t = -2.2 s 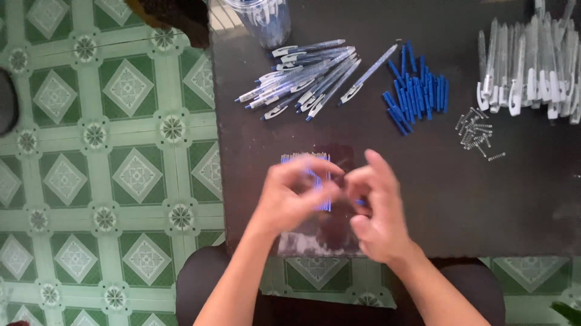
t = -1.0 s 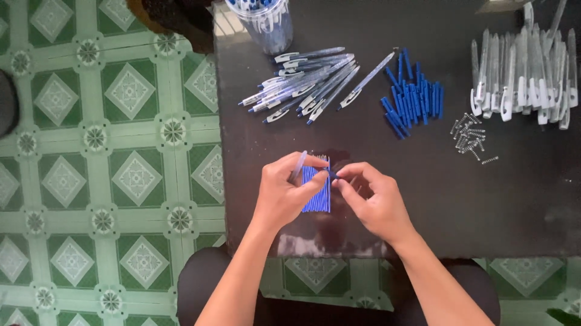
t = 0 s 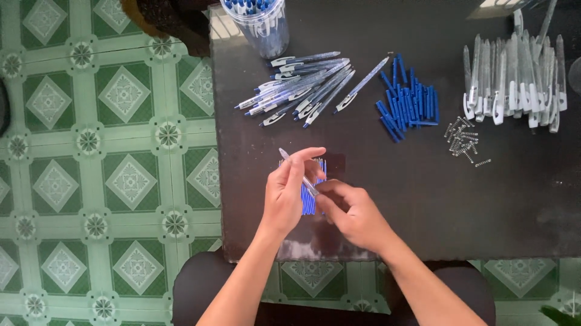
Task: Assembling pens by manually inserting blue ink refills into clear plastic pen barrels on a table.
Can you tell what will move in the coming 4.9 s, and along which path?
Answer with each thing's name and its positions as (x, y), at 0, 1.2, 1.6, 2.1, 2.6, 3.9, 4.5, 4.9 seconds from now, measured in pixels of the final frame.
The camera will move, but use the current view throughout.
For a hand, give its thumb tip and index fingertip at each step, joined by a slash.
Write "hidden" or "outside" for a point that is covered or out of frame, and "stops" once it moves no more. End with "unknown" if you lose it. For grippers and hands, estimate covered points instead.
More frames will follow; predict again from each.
clear pen barrel with white clip: (361, 85) (361, 85) (368, 82) (360, 141) (297, 166) (297, 164) (256, 151) (277, 155)
thin blue ink refill: hidden hidden hidden hidden hidden hidden (325, 181) (353, 171)
left hand: (297, 157)/(324, 154) (282, 149)/(291, 144) (274, 144)/(281, 136) (297, 152)/(301, 147) (305, 164)/(316, 164) (294, 154)/(301, 164) (239, 142)/(254, 146) (265, 145)/(276, 150)
right hand: (318, 197)/(313, 198) (508, 123)/(502, 132) (351, 126)/(342, 103) (370, 163)/(359, 153) (333, 186)/(323, 209) (334, 190)/(325, 191) (340, 191)/(330, 191) (349, 185)/(338, 186)

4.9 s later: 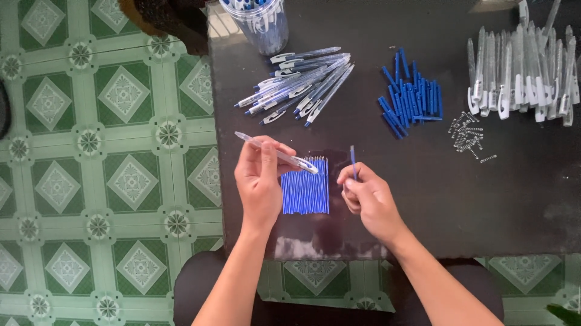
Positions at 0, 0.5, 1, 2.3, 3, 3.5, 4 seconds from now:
clear pen barrel with white clip: (277, 152) (280, 149) (251, 144) (253, 151) (253, 155) (302, 170) (579, 95)
thin blue ink refill: (354, 167) (367, 164) (514, 133) (349, 179) (328, 185) hidden hidden
small metal spring: (352, 149) (338, 172) (473, 132) hidden hidden hidden hidden
left hand: (264, 142)/(276, 147) (268, 139)/(280, 145) (239, 137)/(250, 139) (282, 140)/(284, 135) (267, 138)/(279, 137) (294, 164)/(308, 155) (282, 152)/(288, 134)
right hand: (350, 181)/(339, 183) (342, 180)/(341, 178) (485, 131)/(486, 138) (352, 190)/(351, 179) (340, 195)/(335, 184) (324, 207)/(323, 197) (568, 119)/(562, 122)

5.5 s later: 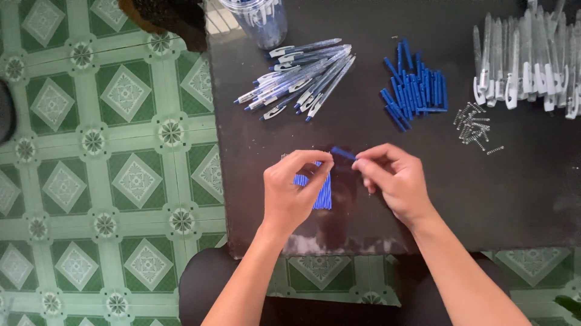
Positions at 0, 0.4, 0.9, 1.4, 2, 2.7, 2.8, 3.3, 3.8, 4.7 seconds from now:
clear pen barrel with white clip: hidden hidden hidden hidden (271, 96) (308, 150) (306, 156) (309, 154) (296, 150) (256, 142)
short blue plastic pen plunger: (344, 154) (429, 106) (434, 127) stops
short blue plastic pen plunger: hidden hidden hidden hidden hidden hidden hidden hidden (340, 172) (361, 179)
left hand: (327, 162)/(330, 158) (319, 156)/(321, 156) (392, 241)/(366, 166) (345, 176)/(349, 165) (262, 109)/(261, 103) (315, 155)/(319, 144) (293, 145)/(299, 137) (302, 144)/(304, 146) (283, 138)/(287, 141) (233, 130)/(240, 126)
right hand: (359, 162)/(357, 157) (432, 115)/(433, 121) (394, 159)/(381, 161) (400, 160)/(391, 185) (482, 181)/(526, 134) (340, 179)/(337, 192) (338, 182)/(335, 195) (345, 173)/(339, 184) (341, 177)/(334, 173) (353, 179)/(340, 183)

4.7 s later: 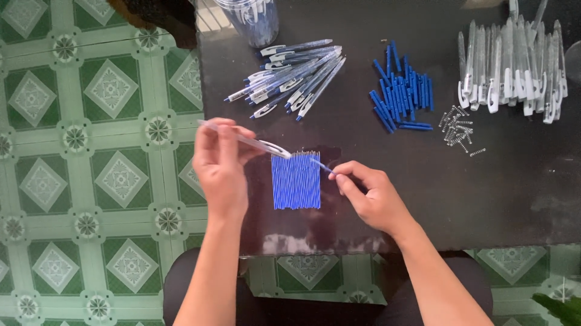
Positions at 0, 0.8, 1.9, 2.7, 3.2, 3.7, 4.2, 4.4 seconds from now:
clear pen barrel with white clip: (246, 139) (301, 170) (288, 165) (239, 150) (247, 152) (299, 161) (297, 157) (295, 154)
thin blue ink refill: (323, 167) (334, 181) (321, 176) (326, 174) (321, 180) stops
left hand: (222, 127)/(229, 123) (323, 187)/(318, 187) (315, 163)/(313, 167) (265, 143)/(265, 149) (272, 150)/(266, 151) (318, 186)/(297, 172) (313, 176)/(293, 165) (312, 175)/(293, 163)
right hand: (342, 178)/(329, 182) (324, 205)/(323, 180) (332, 182)/(320, 187) (333, 185)/(334, 167) (328, 202)/(326, 184) (324, 216)/(328, 191) (328, 214)/(329, 181) (328, 211)/(327, 182)

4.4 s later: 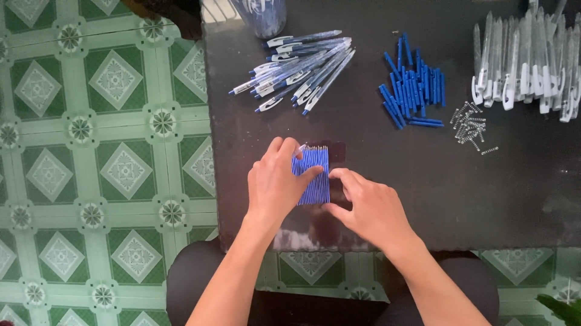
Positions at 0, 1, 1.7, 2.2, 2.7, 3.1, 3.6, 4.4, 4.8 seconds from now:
clear pen barrel with white clip: (300, 149) (264, 162) (265, 159) (267, 161) (266, 160) (266, 161) (265, 160) (332, 192) (293, 166)
left hand: (317, 171)/(298, 159) (274, 182)/(270, 174) (276, 177)/(270, 167) (277, 180)/(270, 172) (283, 182)/(272, 171) (283, 181)/(271, 173) (290, 180)/(269, 172) (350, 202)/(348, 192) (333, 173)/(322, 157)
right hand: (332, 208)/(332, 178) (333, 207)/(330, 164) (325, 205)/(321, 170) (328, 184)/(332, 164) (314, 179)/(329, 153) (310, 182)/(327, 154) (305, 183)/(327, 150) (371, 186)/(346, 142) (342, 171)/(338, 170)

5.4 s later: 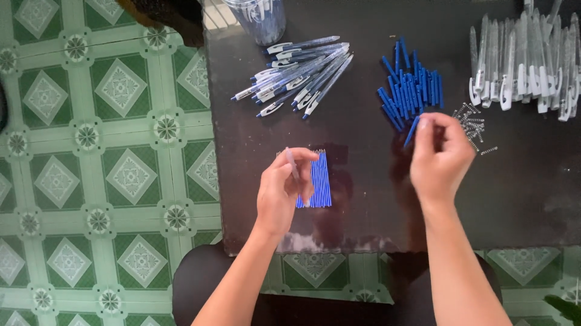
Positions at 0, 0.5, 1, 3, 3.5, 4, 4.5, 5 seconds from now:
clear pen barrel with white clip: (294, 168) (310, 166) (292, 162) hidden hidden hidden hidden hidden
clear pen with white clip and blue refill: (329, 86) (329, 86) (329, 86) (329, 86) (327, 83) (330, 86) (291, 154) (299, 157)
left hand: (289, 168)/(317, 161) (308, 159)/(319, 146) (282, 149)/(292, 138) (321, 310)/outside (314, 113)/(313, 106) (307, 118)/(310, 118) (286, 146)/(291, 139) (283, 141)/(291, 141)
right hand: (428, 119)/(421, 119) (325, 190)/(316, 177) (410, 144)/(414, 149) (550, 128)/(551, 129) (552, 128)/(550, 130) (552, 122)/(514, 152) (329, 180)/(322, 200) (329, 179)/(330, 204)

